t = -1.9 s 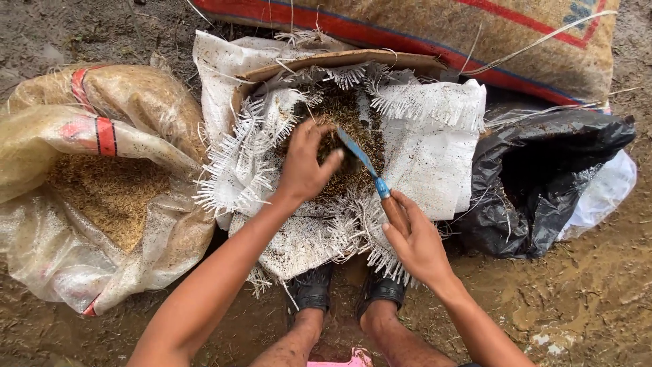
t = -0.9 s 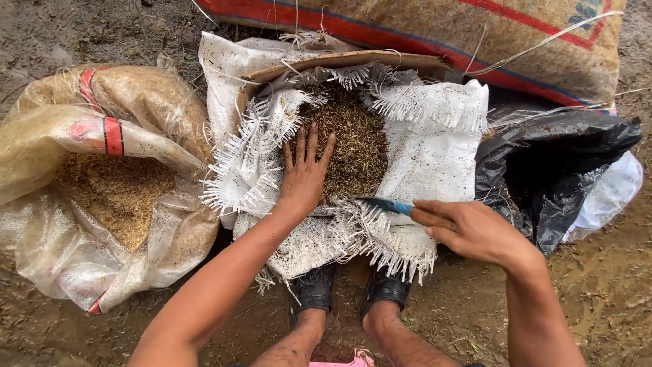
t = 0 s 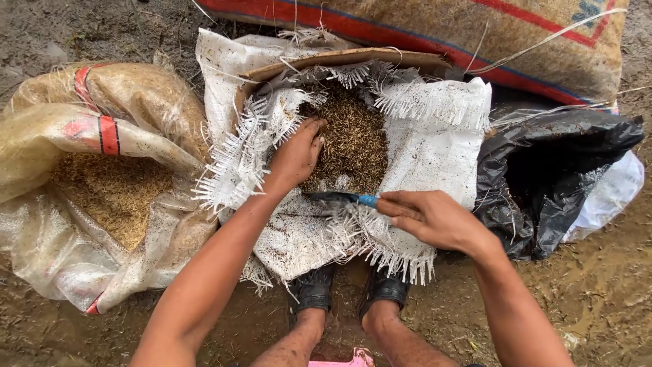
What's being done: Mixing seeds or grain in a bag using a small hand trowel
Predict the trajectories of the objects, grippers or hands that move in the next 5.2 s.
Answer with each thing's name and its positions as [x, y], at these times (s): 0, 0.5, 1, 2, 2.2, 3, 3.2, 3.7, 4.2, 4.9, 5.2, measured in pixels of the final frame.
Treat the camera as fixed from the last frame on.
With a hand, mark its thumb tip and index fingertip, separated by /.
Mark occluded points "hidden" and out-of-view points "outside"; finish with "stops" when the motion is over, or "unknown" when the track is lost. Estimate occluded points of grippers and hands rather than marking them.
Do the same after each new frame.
blue hand trowel with wooden handle: [365, 201] [353, 196] [395, 194] [429, 145] [441, 146] [440, 146] [419, 146] [403, 149] [391, 146] [402, 162] [381, 160]
dark grain and soil mixture: [343, 143] [347, 138] [339, 139] [333, 134] [334, 134] [331, 130] [332, 130] [347, 132] stops
left hand: [320, 144]/[327, 123] [328, 130]/[320, 116] [362, 152]/[372, 128] [350, 168]/[375, 145] [374, 186]/[391, 160] [375, 155]/[388, 132] [365, 145]/[374, 141] [340, 128]/[310, 112] [330, 91]/[305, 101] [332, 128]/[306, 118] [345, 116]/[313, 105]
right hand: [389, 221]/[381, 197] [376, 223]/[372, 200] [416, 208]/[413, 191] [450, 165]/[440, 148] [459, 174]/[460, 150] [453, 179]/[454, 156] [429, 182]/[431, 162] [394, 184]/[413, 163] [399, 182]/[408, 155] [397, 202]/[413, 178] [384, 195]/[395, 173]

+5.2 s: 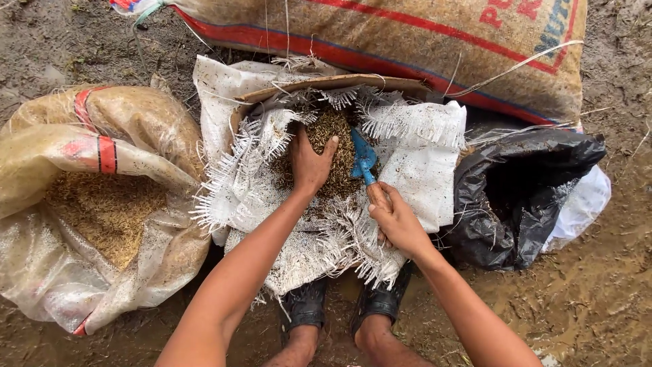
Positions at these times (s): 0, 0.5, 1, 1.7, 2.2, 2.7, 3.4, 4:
blue hand trowel with wooden handle: [368, 175] [372, 172] [380, 180] [363, 177] [375, 181] [367, 152] [367, 151] [376, 167]
left hand: [333, 135]/[302, 124] [319, 137]/[319, 133] [334, 164]/[299, 149] [314, 132]/[309, 143] [319, 146]/[321, 149] [331, 119]/[306, 127] [331, 117]/[317, 134] [307, 111]/[294, 125]
right hand: [371, 209]/[381, 188] [374, 214]/[387, 184] [372, 218]/[390, 190] [365, 220]/[377, 190] [374, 228]/[391, 197] [359, 192]/[374, 162] [362, 190]/[374, 159] [376, 203]/[388, 178]

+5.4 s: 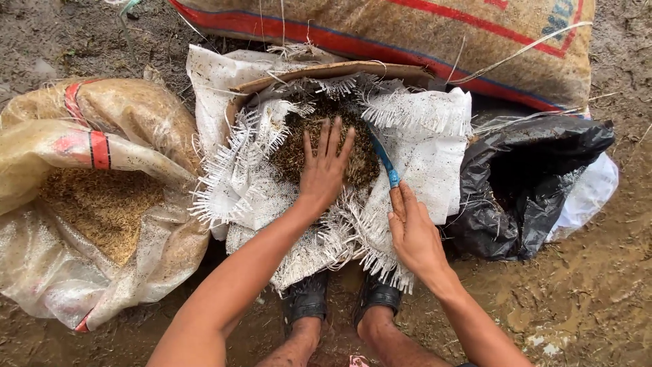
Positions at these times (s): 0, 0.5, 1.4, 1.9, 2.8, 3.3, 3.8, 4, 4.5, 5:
blue hand trowel with wooden handle: [392, 175] [368, 177] [368, 160] [367, 165] [417, 200] [394, 191] [360, 183] [375, 183] [353, 181] [365, 176]
left hand: [335, 172]/[352, 128] [336, 194]/[312, 139] [328, 120]/[303, 118] [306, 126]/[310, 137] [377, 268]/[387, 248] [387, 276]/[385, 235] [326, 198]/[328, 194] [316, 161]/[302, 143] [332, 139]/[306, 126] [311, 150]/[309, 134]
right hand: [390, 213]/[401, 186] [364, 215]/[375, 187] [379, 180]/[381, 169] [370, 193]/[379, 171] [417, 235]/[430, 212] [388, 223]/[400, 202] [356, 215]/[367, 191] [368, 210]/[380, 191] [356, 197]/[357, 189] [356, 202]/[369, 179]

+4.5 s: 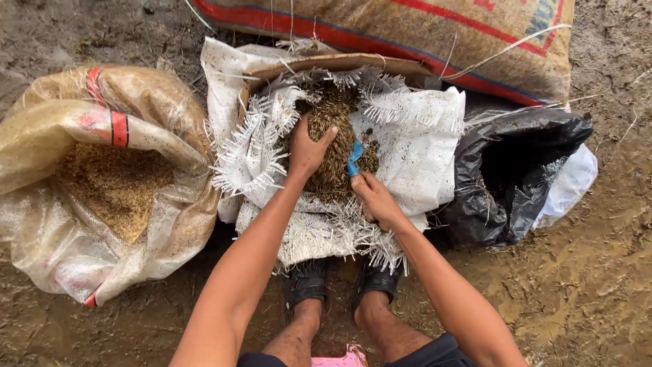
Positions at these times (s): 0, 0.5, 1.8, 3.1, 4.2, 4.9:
blue hand trowel with wooden handle: [352, 168] [364, 160] [359, 168] [373, 153] [367, 157] [357, 164]
left hand: [334, 126]/[310, 115] [314, 138]/[312, 123] [290, 134]/[295, 127] [314, 102]/[301, 112] [340, 108]/[322, 112] [326, 117]/[318, 109]
right hand: [356, 182]/[356, 176] [356, 184]/[367, 164] [353, 195]/[365, 175] [365, 183]/[379, 159] [362, 186]/[372, 163] [347, 184]/[359, 176]

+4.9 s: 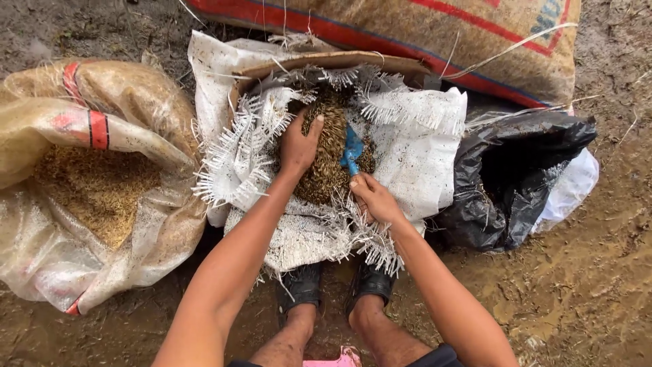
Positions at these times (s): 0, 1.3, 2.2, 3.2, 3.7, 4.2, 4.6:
blue hand trowel with wooden handle: [352, 167] [357, 179] [353, 169] [348, 179] [354, 176] [368, 154] [368, 171]
left hand: [320, 118]/[312, 109] [328, 152]/[294, 137] [287, 131]/[291, 125] [288, 141]/[290, 126] [285, 140]/[289, 135] [327, 109]/[310, 113] [296, 111]/[296, 134]
right hand: [342, 189]/[354, 179] [347, 201]/[356, 188] [347, 198]/[357, 173] [357, 194]/[356, 184] [360, 193]/[356, 179] [361, 171]/[373, 160] [362, 191]/[371, 177]

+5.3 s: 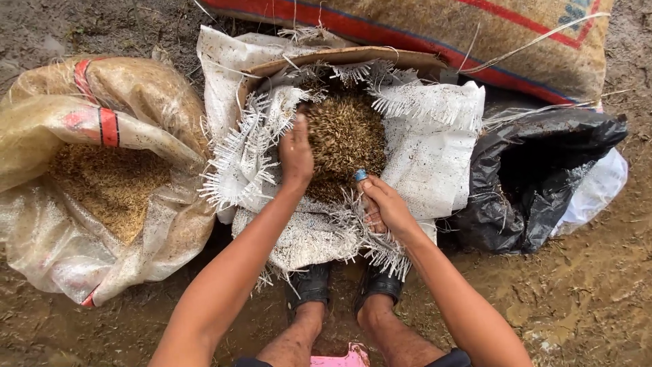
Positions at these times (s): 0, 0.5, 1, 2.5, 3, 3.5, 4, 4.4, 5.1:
blue hand trowel with wooden handle: [361, 175] [360, 178] [386, 149] [397, 192] [395, 181] [409, 156] [422, 157] [423, 147] [423, 150]
dark grain and soil mixture: [341, 138] [334, 142] [331, 142] [325, 148] [324, 148] [327, 141] [328, 141] [324, 139] [327, 127]
left hand: [297, 119]/[314, 141] [303, 101]/[303, 104] [304, 114]/[289, 115] [371, 250]/[378, 223] [367, 256]/[374, 251] [353, 190]/[356, 181] [331, 176]/[367, 166] [357, 205]/[385, 174] [320, 191]/[344, 187]
right hand: [368, 185]/[365, 179] [367, 192]/[361, 181] [380, 175]/[393, 155] [423, 208]/[414, 187] [419, 193]/[409, 178] [428, 171]/[428, 146] [441, 177]/[442, 159] [436, 172]/[442, 153] [435, 175]/[438, 153]

